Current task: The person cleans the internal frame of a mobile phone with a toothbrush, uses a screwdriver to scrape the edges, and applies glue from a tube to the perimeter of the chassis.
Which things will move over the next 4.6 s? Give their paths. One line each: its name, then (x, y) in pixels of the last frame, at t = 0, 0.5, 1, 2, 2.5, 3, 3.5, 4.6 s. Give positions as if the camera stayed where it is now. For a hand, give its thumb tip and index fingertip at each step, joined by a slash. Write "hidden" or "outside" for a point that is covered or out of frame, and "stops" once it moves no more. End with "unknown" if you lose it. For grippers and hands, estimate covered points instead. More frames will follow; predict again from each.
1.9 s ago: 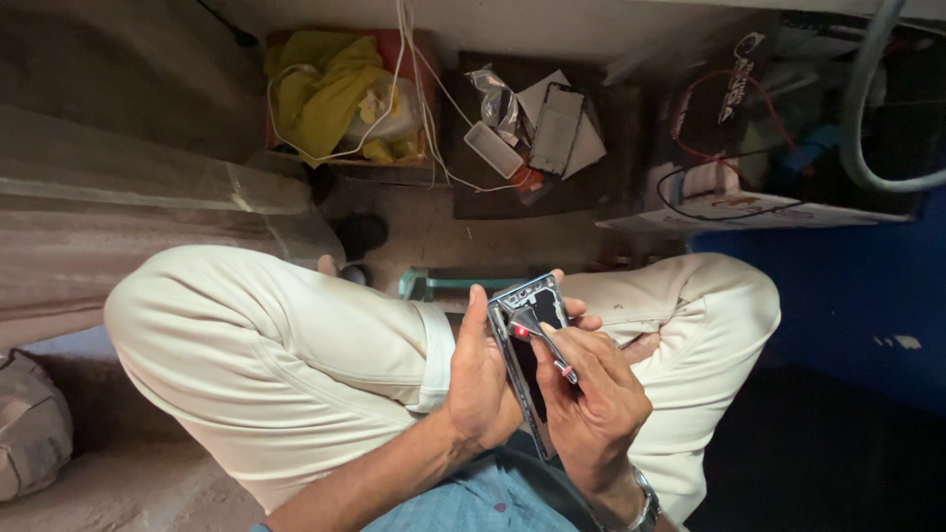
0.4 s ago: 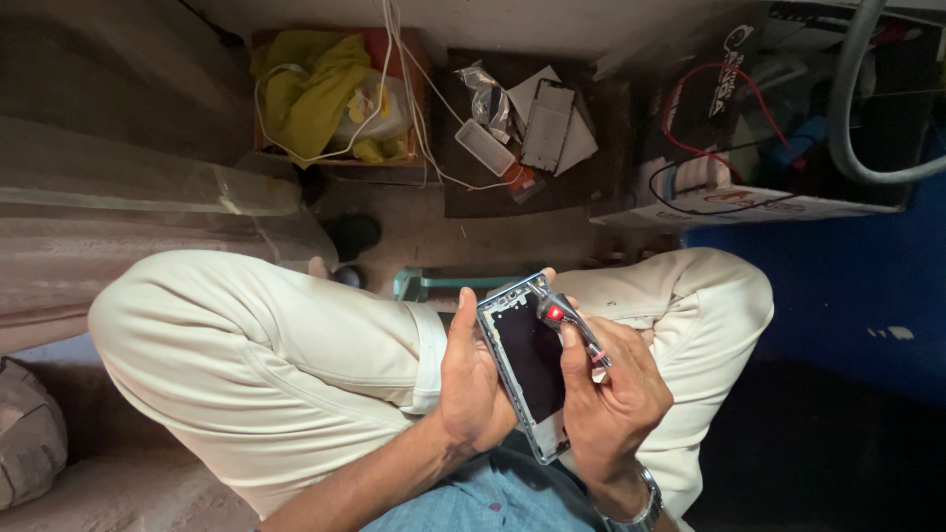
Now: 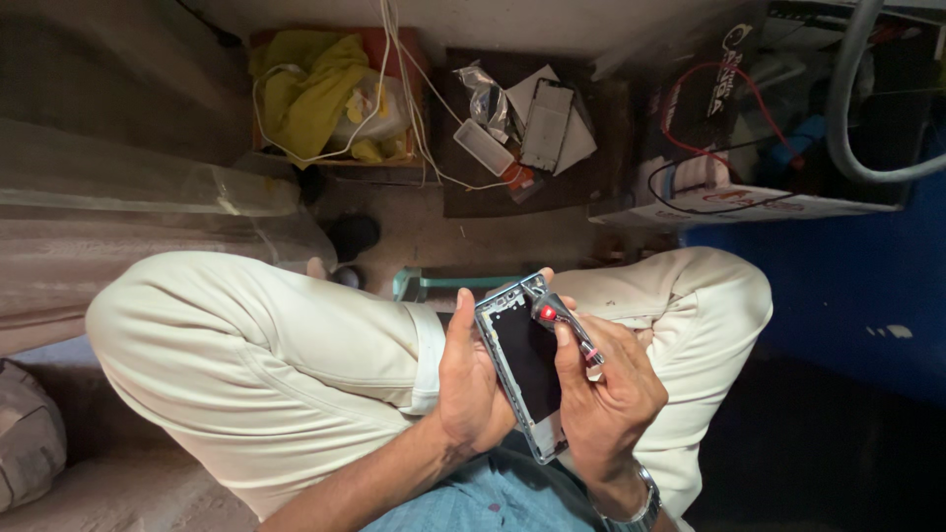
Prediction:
mobile phone chassis: (532, 365) (532, 364) (532, 366) (530, 364) (527, 357) (521, 352) (512, 343) (506, 330)
black and red glue tube: (566, 325) (576, 320) (584, 319) (587, 324) (590, 339) (593, 355) (599, 377) (617, 411)
left hand: (459, 290)/(548, 276) (463, 290)/(551, 278) (464, 290)/(551, 278) (460, 290)/(545, 278) (447, 285)/(537, 266) (438, 282)/(529, 259) (428, 272)/(520, 251) (421, 265)/(511, 240)
right hand: (560, 327)/(572, 309) (570, 320)/(579, 310) (576, 320)/(587, 313) (581, 324)/(593, 316) (585, 336)/(593, 327) (590, 355)/(599, 345) (597, 376)/(608, 365) (614, 409)/(621, 393)

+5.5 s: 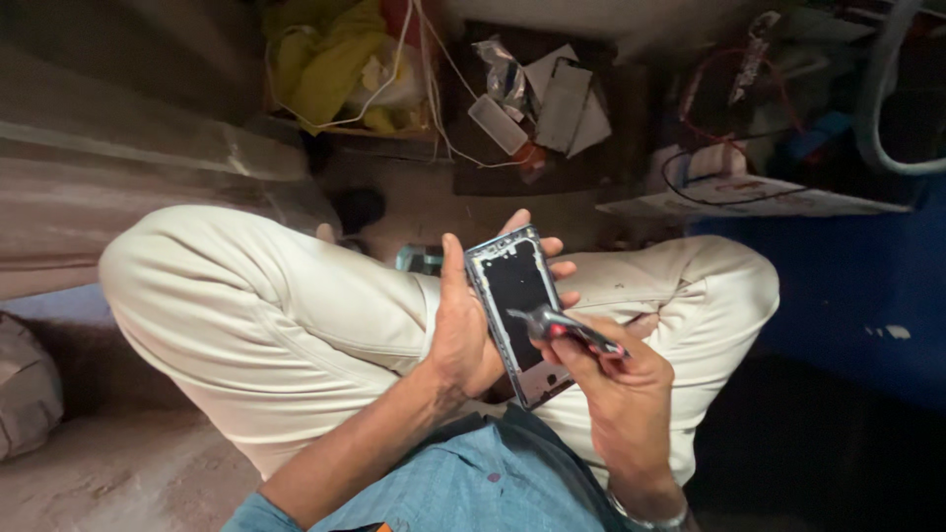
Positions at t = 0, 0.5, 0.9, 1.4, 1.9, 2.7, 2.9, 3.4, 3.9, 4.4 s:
black and red glue tube: (568, 330) (534, 290) (533, 290) (534, 293) (534, 298) (535, 312) (540, 312) (535, 316) (534, 328) (537, 348)
right hand: (561, 344)/(563, 318) (524, 301)/(534, 278) (522, 296)/(533, 277) (522, 297)/(533, 279) (522, 301)/(537, 286) (526, 317)/(538, 301) (530, 319)/(540, 300) (525, 322)/(534, 305) (527, 336)/(534, 320) (528, 357)/(535, 338)

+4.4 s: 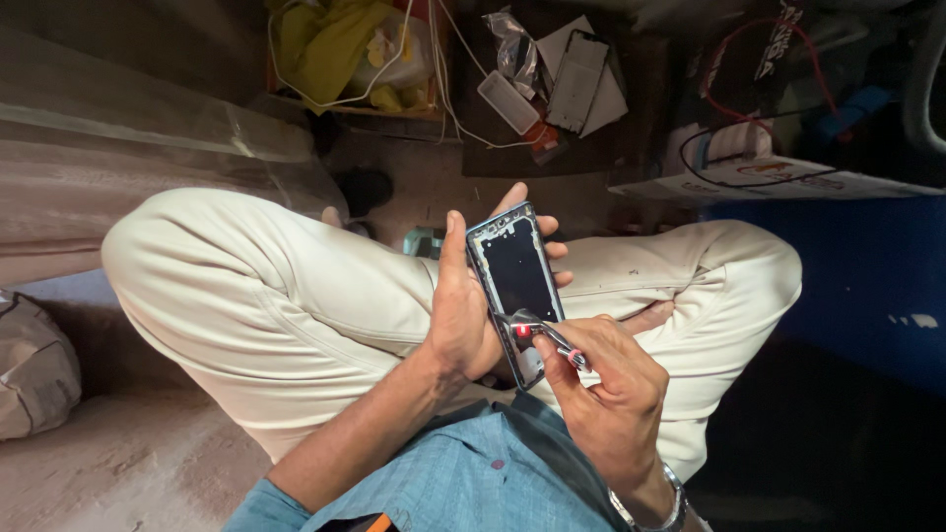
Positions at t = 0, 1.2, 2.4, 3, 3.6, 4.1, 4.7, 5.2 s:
mobile phone chassis: (519, 294) (512, 287) (506, 285) (502, 282) (584, 306) (567, 315) (558, 310) (559, 317)
black and red glue tube: (545, 334) (558, 388) (559, 405) (600, 355) (695, 281) (703, 275) (607, 272) (586, 269)
left hand: (447, 214)/(523, 186) (434, 212)/(509, 180) (425, 207)/(500, 172) (410, 219)/(478, 170) (448, 268)/(532, 269) (522, 267)/(590, 285) (511, 259)/(580, 275) (515, 269)/(581, 280)
right hand: (536, 342)/(543, 323) (550, 392)/(554, 374) (551, 409)/(553, 389) (607, 363)/(588, 344) (701, 294)/(684, 276) (718, 287)/(673, 259) (596, 280)/(596, 268) (573, 276)/(580, 263)

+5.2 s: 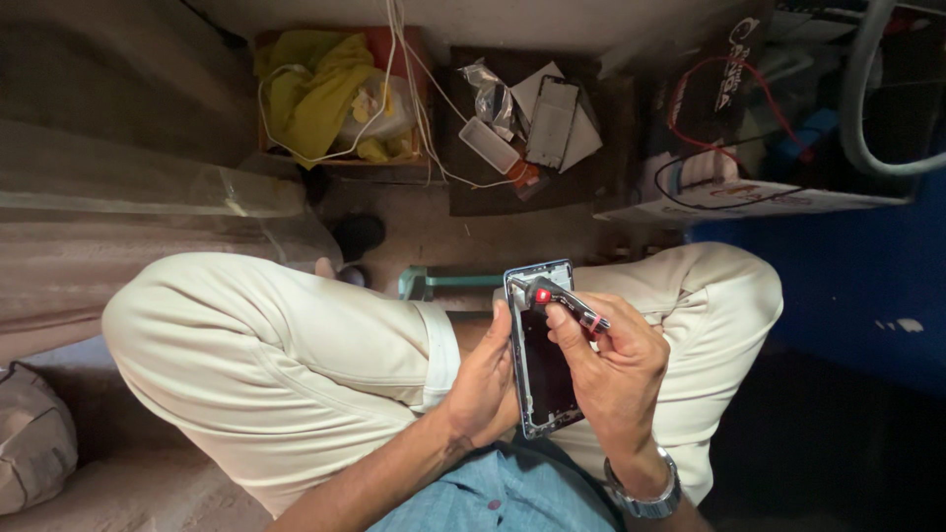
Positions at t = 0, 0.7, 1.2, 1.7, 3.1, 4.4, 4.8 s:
black and red glue tube: (565, 301) (563, 302) (565, 301) (572, 302) (591, 295) (614, 290) (626, 294)
left hand: (498, 304)/(563, 310) (498, 306)/(565, 314) (498, 307)/(562, 312) (497, 308)/(563, 312) (490, 304)/(560, 305) (484, 298)/(574, 299) (475, 290)/(571, 293)
right hand: (552, 309)/(558, 296) (551, 310)/(557, 295) (553, 308)/(559, 295) (559, 306)/(564, 294) (579, 297)/(583, 292) (604, 292)/(602, 289) (619, 299)/(617, 294)

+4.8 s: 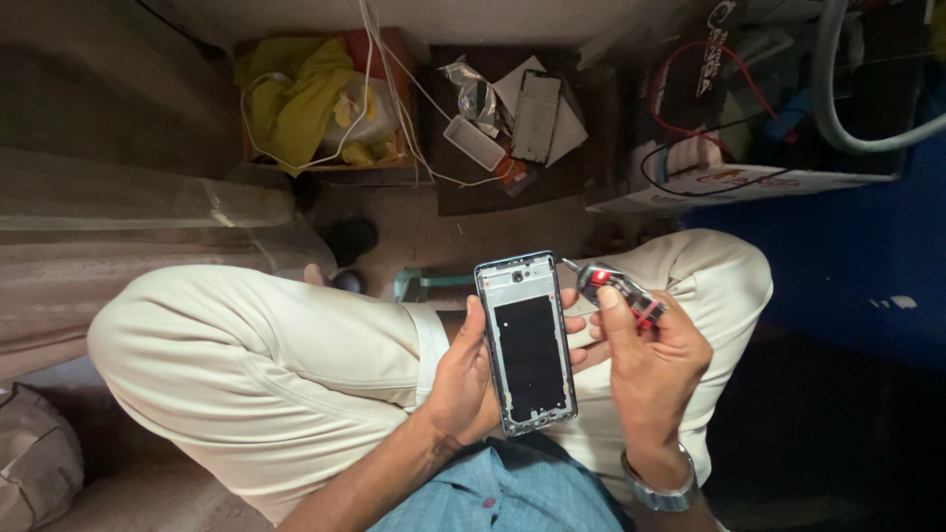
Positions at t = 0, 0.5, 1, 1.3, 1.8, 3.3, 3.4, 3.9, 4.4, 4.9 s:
mobile phone chassis: (526, 343) (519, 343) (418, 356) (187, 401) (169, 400) (91, 432) stops
black and red glue tube: (618, 291) (654, 278) (671, 280) (665, 274) (629, 276) (415, 317) (416, 316) stops
small black glue cap: hidden hidden hidden hidden outside outside outside outside outside (359, 45)
left hand: (466, 292)/(563, 291) (452, 284)/(541, 270) (409, 332)/(424, 293) (199, 383)/(189, 347) (189, 381)/(57, 375) (431, 349)/(421, 292) (432, 347)/(420, 290) (443, 346)/(429, 284) (451, 337)/(435, 272) (446, 331)/(425, 270)
right hand: (611, 296)/(608, 291) (653, 289)/(651, 273) (691, 286)/(670, 273) (682, 289)/(668, 285) (631, 287)/(627, 286) outside outside outside outside (454, 83)/(478, 50)

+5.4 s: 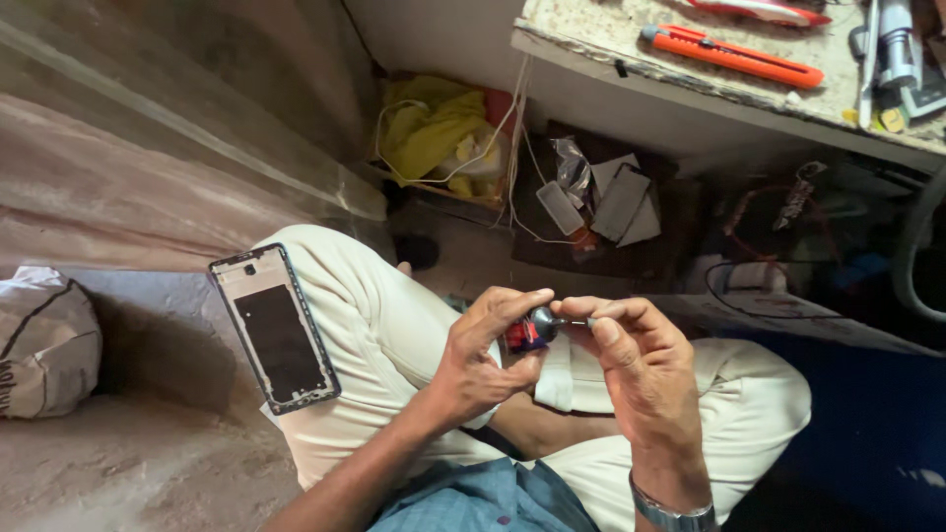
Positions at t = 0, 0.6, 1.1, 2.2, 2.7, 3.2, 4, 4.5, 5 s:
small black glue cap: (588, 322) (584, 325) (568, 330) (591, 331) (582, 333) (595, 332) (580, 336) stops
left hand: (536, 351)/(548, 291) (537, 354)/(551, 294) (528, 356)/(549, 301) (546, 371)/(564, 312) (543, 366)/(557, 310) (521, 359)/(543, 303) (529, 361)/(546, 308) stops
right hand: (609, 325)/(597, 315) (604, 322)/(593, 319) (601, 329)/(602, 319) (618, 326)/(620, 319) (611, 330)/(615, 319) (609, 335)/(608, 320) (598, 333)/(592, 322) stops

